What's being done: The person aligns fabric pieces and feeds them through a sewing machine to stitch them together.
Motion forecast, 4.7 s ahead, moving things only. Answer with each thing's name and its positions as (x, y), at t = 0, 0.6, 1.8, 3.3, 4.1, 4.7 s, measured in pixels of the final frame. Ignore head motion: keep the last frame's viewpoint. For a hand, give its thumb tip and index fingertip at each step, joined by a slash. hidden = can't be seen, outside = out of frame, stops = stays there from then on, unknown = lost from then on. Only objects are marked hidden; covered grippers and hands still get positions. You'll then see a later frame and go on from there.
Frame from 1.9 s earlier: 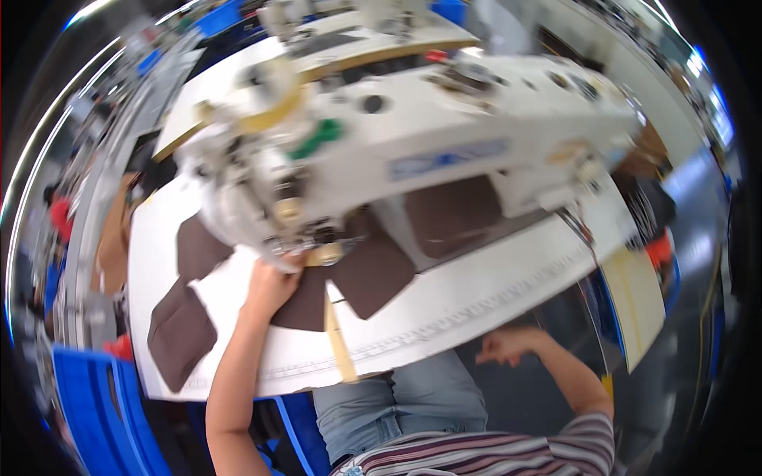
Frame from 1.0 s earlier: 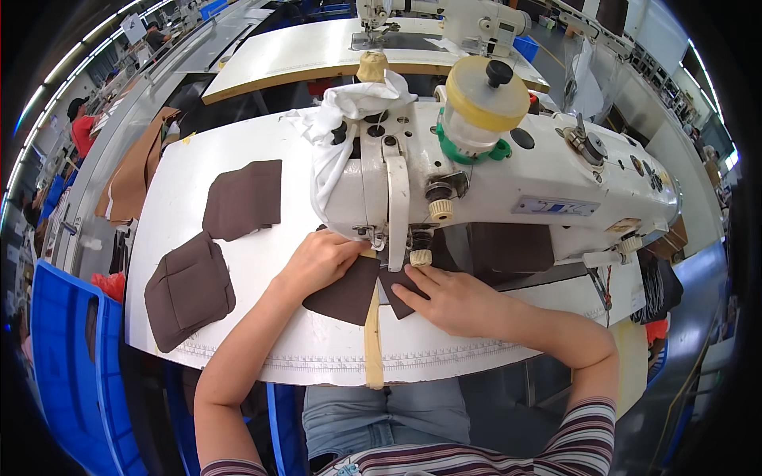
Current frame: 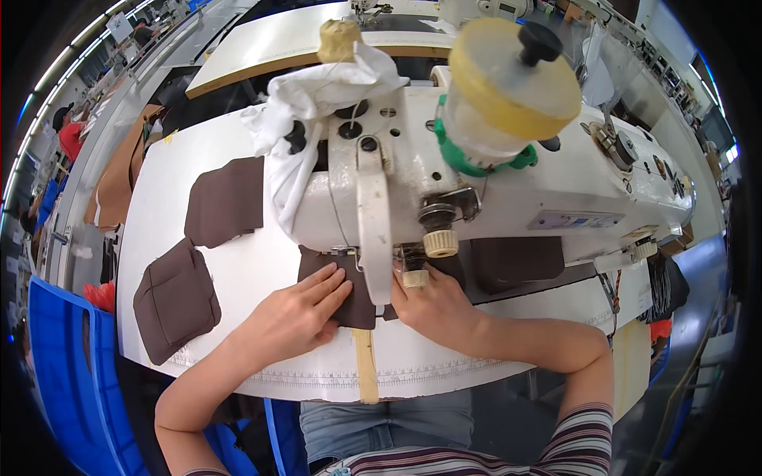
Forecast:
dark brown fabric piece: (339, 289) (332, 273) (325, 268) (335, 273) (333, 263) (320, 240)
dark brown fabric piece: (431, 283) (418, 276) (417, 278) (410, 269) (408, 262) (424, 257)
left hand: (329, 312)/(347, 279) (343, 301)/(355, 275) (355, 289)/(366, 267) (356, 316)/(371, 301) (352, 316)/(364, 304) (350, 294)/(361, 283)
right hand: (404, 297)/(398, 277) (407, 286)/(388, 263) (402, 284)/(387, 261) (399, 318)/(393, 309) (396, 316)/(389, 308) (398, 288)/(389, 283)

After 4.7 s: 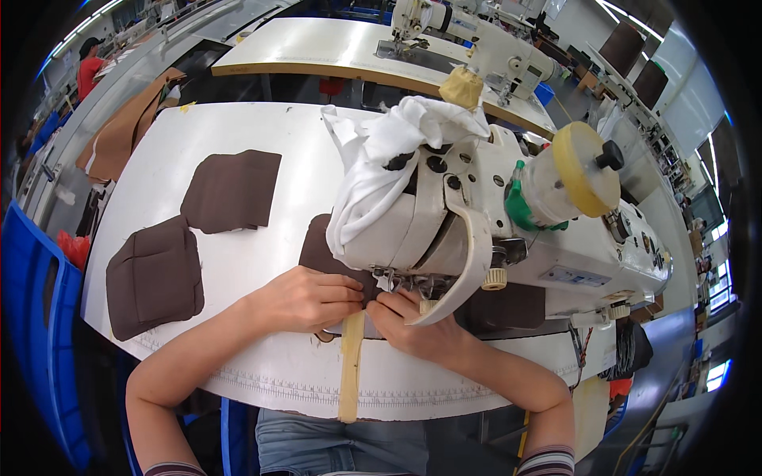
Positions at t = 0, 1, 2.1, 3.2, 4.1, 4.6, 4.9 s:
dark brown fabric piece: (324, 253) hidden (122, 288) (136, 294) stops
dark brown fabric piece: (417, 289) (419, 265) (172, 270) stops
dark brown fabric piece: (232, 192) (232, 192) (232, 192) (306, 294) (304, 328) (313, 326) (316, 323)
dark brown fabric piece: (506, 306) (506, 306) (497, 294) (431, 358) (411, 364) (412, 353) (409, 354)
left hand: (339, 312)/(352, 303) (324, 277)/(332, 268) (105, 247)/(93, 242) (288, 307)/(298, 297) (298, 264)/(287, 253) (317, 295)/(329, 280) (328, 304)/(341, 284)
right hand: (385, 314)/(378, 308) (426, 356)/(427, 351) (506, 319)/(506, 297) (436, 382)/(439, 375) (399, 321)/(395, 308) (390, 307)/(383, 292) (386, 303)/(381, 290)

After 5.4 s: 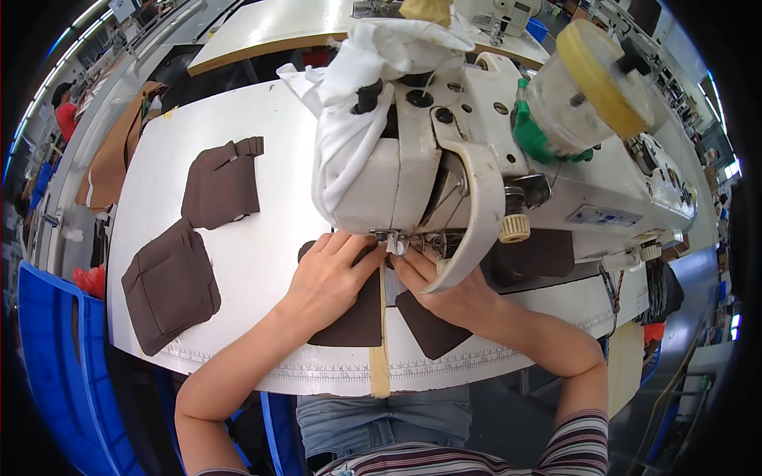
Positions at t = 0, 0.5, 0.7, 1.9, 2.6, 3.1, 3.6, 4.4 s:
dark brown fabric piece: (435, 317) (431, 314) (432, 314) (431, 311) (434, 312) (435, 311) (434, 311) (437, 298)
right hand: (415, 272)/(401, 255) (409, 268)/(398, 252) (407, 265)/(396, 248) (408, 267)/(398, 255) (411, 280)/(406, 270) (412, 275)/(399, 256) (409, 272)/(396, 258) (412, 262)/(396, 246)

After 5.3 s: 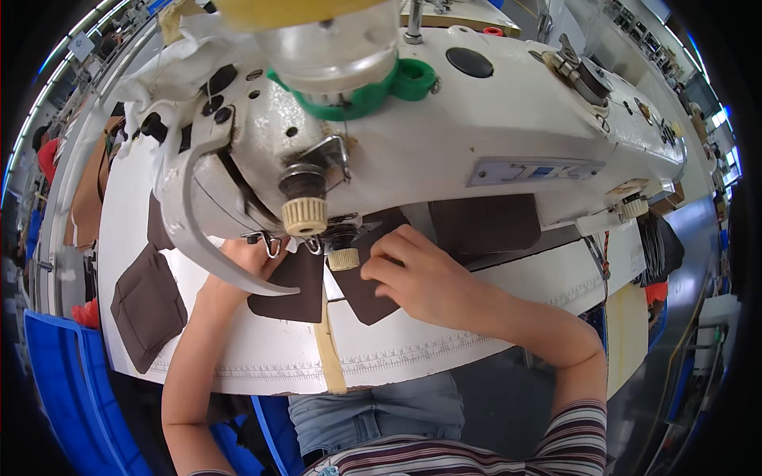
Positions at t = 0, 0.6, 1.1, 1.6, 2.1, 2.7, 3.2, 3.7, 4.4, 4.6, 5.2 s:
dark brown fabric piece: (292, 289) (285, 283) (284, 269) (276, 262) (283, 262) (292, 262) (290, 253) (295, 253) (295, 253) (294, 252) (290, 230)
dark brown fabric piece: (371, 276) (390, 274) (381, 254) (378, 258) (377, 260) (377, 260) (381, 248) (376, 243) (375, 243) (374, 243) (381, 235)
left hand: (270, 260)/(274, 241) (277, 248)/(280, 206) (294, 288)/(306, 256) (289, 285)/(301, 245) (295, 281)/(306, 246) (310, 272)/(319, 246) (312, 273)/(320, 245) (317, 303)/(325, 288) (321, 300)/(328, 286) (322, 300)/(329, 286) (316, 288)/(323, 273)
right hand: (389, 291)/(372, 277) (386, 291)/(351, 274) (364, 267)/(342, 241) (364, 267)/(340, 244) (365, 264)/(344, 245) (363, 259)/(344, 244) (362, 261)/(346, 245) (362, 299)/(353, 290) (359, 299)/(352, 290) (360, 300)/(351, 291) (360, 277)/(351, 275)

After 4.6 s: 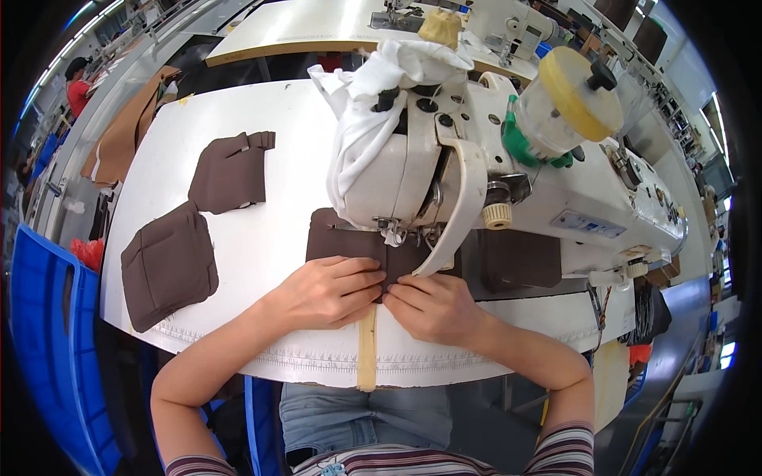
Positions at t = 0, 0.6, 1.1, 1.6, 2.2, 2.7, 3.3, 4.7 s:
dark brown fabric piece: (345, 250) (346, 229) (342, 200) (329, 188) (233, 208) (159, 228) (147, 280) (147, 280)
dark brown fabric piece: (417, 259) (423, 254) (426, 259) (427, 246) (428, 230) (215, 221) (188, 257) (188, 257)
dark brown fabric piece: (520, 259) (520, 259) (520, 259) (520, 259) (518, 265) (524, 258) (520, 255) (433, 326)
left hand: (364, 300)/(377, 288) (360, 287)/(372, 276) (363, 257)/(370, 251) (353, 250)/(371, 240) (344, 169)/(340, 158) (141, 192)/(136, 194) (165, 210)/(164, 195) (226, 224)/(245, 182)
right hand: (400, 306)/(395, 296) (402, 287)/(395, 283) (399, 265)/(392, 251) (437, 311)/(429, 300) (522, 289)/(520, 266) (528, 286)/(527, 267) (537, 281)/(534, 258) (439, 284)/(439, 275)

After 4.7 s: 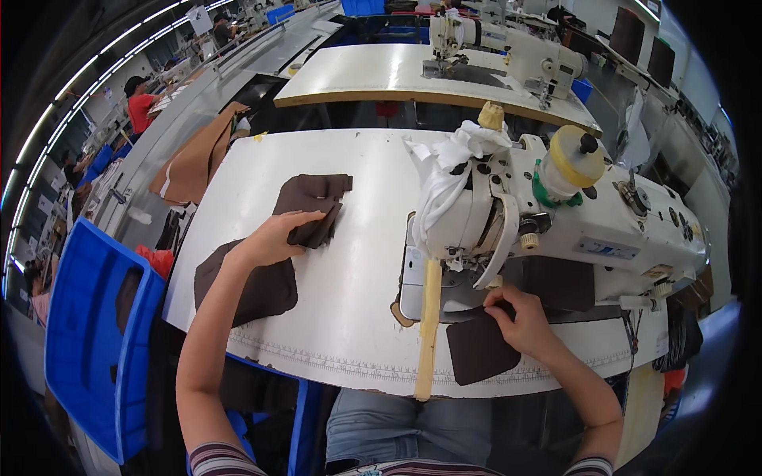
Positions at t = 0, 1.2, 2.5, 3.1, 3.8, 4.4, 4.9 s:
dark brown fabric piece: (312, 220) (316, 209) (401, 319) (401, 312) (409, 317) stops
dark brown fabric piece: (482, 345) (480, 340) (472, 332) stops
left hand: (303, 251)/(322, 216) (314, 227)/(313, 218) (408, 290)/(418, 277) (415, 297)/(425, 285) (418, 297)/(430, 281) stops
right hand: (488, 309)/(489, 301) (469, 308)/(458, 296) (456, 297)/(448, 284) (458, 296)/(448, 282) (457, 298)/(452, 283) (457, 294)/(451, 284) (460, 303)/(454, 293)

